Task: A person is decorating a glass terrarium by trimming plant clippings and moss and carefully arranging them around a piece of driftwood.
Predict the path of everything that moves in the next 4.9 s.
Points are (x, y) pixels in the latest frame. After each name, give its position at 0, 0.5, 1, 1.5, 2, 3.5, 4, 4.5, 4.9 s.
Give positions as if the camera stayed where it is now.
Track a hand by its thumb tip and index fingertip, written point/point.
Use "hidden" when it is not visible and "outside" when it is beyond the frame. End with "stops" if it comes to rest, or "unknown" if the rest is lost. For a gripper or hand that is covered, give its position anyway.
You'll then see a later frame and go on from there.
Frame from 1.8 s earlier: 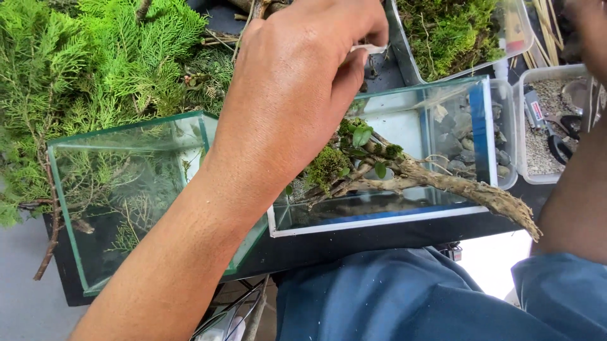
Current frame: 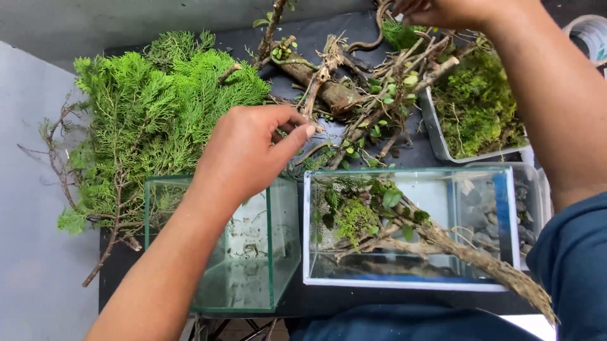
small green conifer sprig: (403, 35) (400, 28) (410, 38) hidden (299, 164) (313, 264) stops
left hand: (312, 128)/(305, 132) (310, 130)/(304, 140) (314, 115)/(317, 119) (315, 123)/(326, 120) (316, 128)/(315, 102) unknown

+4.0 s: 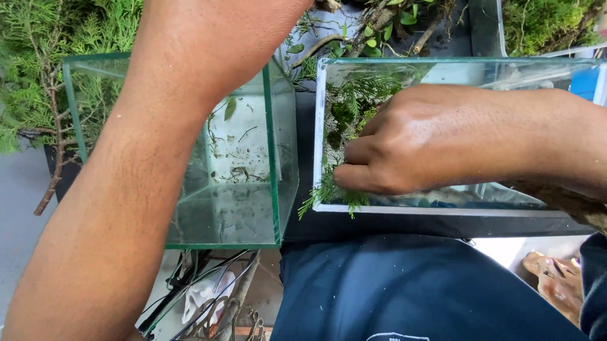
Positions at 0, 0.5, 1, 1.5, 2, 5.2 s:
small green conifer sprig: (332, 192) (333, 190) (330, 191) (332, 176) (361, 179) (379, 187)
left hand: (216, 24)/(197, 40) (237, 70)/(220, 83) (247, 76)/(229, 88) unknown
right hand: (376, 152)/(379, 171) (365, 153)/(376, 172) (368, 148)/(368, 172) (383, 167)/(359, 161) (427, 145)/(390, 136) (359, 176)/(362, 170)

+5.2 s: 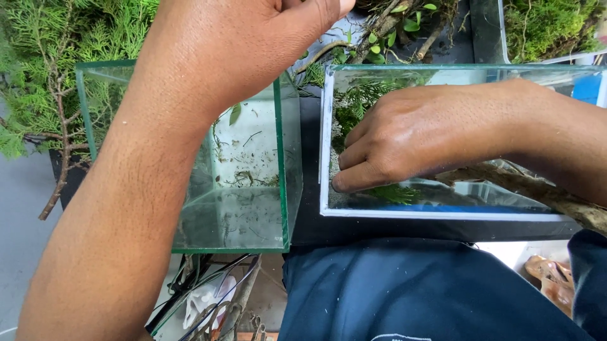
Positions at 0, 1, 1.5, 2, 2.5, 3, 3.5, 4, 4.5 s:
small green conifer sprig: (391, 193) (386, 190) (516, 48) outside (454, 49) (452, 54) stops
left hand: (338, 1)/(275, 20) outside/(290, 22) (337, 0)/outside (336, 6)/outside outside (399, 50)/outside (446, 159)/(539, 8) (417, 153)/(510, 19) outside
right hand: (367, 182)/(370, 176) (371, 178)/(376, 174) outside/(564, 58) outside (503, 59)/(474, 38) outside (506, 64)/(543, 12) (509, 9)/outside outside

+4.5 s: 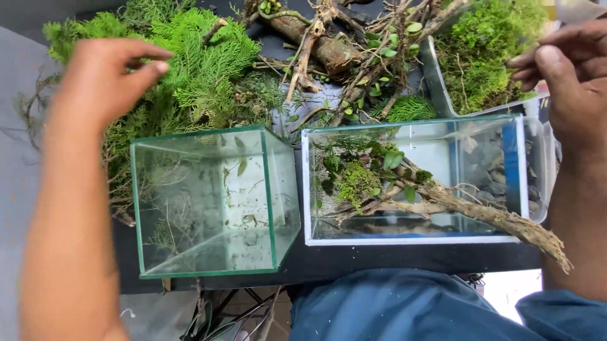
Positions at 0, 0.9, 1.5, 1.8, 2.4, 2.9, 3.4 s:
bushy green conifer clipping: (209, 59) (202, 7) (252, 2) (285, 39) (262, 43) (252, 58) (245, 57)
left hand: (164, 70)/(169, 53) (185, 35)/(181, 27) (235, 34)/(229, 23) (266, 61)/(266, 57) (257, 61)/(261, 28) (225, 91)/(229, 77) (232, 88)/(229, 75)
right hand: (547, 45)/(547, 40) (513, 64)/(516, 59) (537, 47)/(534, 32) (433, 51)/outside (278, 27)/outside (289, 46)/(258, 1) (292, 43)/(262, 1)

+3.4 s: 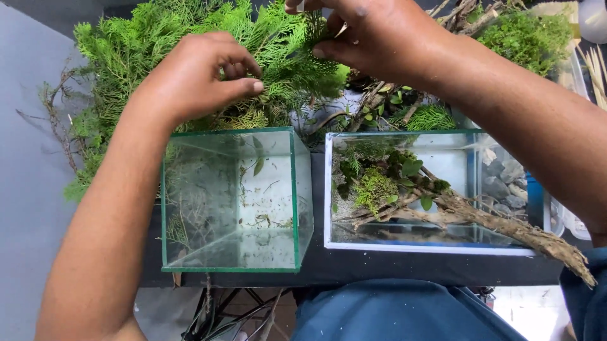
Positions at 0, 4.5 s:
bushy green conifer clipping: (296, 62) (279, 65)
left hand: (260, 90)/(258, 77) (233, 78)/(237, 58)
right hand: (323, 48)/(298, 7) (564, 95)/(578, 73)

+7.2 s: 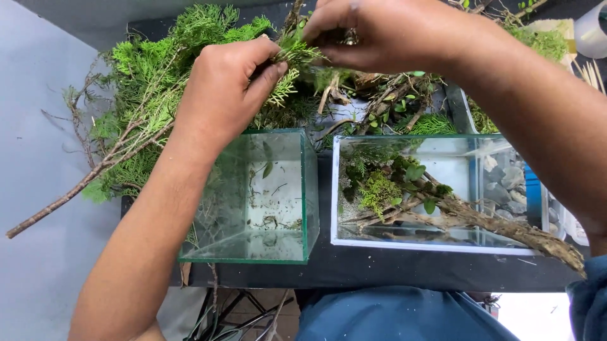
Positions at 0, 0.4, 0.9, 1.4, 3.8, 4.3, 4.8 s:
bushy green conifer clipping: (296, 64) (292, 72) (310, 71) (339, 93) (303, 46) (317, 39) (303, 35)
conifer branch with long bare stem: (128, 137) (130, 140) (130, 135) (139, 130) (154, 139) stops
left hand: (283, 66)/(272, 71) (266, 54)/(257, 65) (291, 66)/(281, 76) (314, 92)/(313, 79) (275, 58)/(280, 40) (279, 43)/(270, 54) (271, 32)/(274, 37)
right hand: (320, 54)/(305, 47) (316, 62)/(321, 61) (324, 52)/(324, 53) (328, 75)/(321, 74) unknown

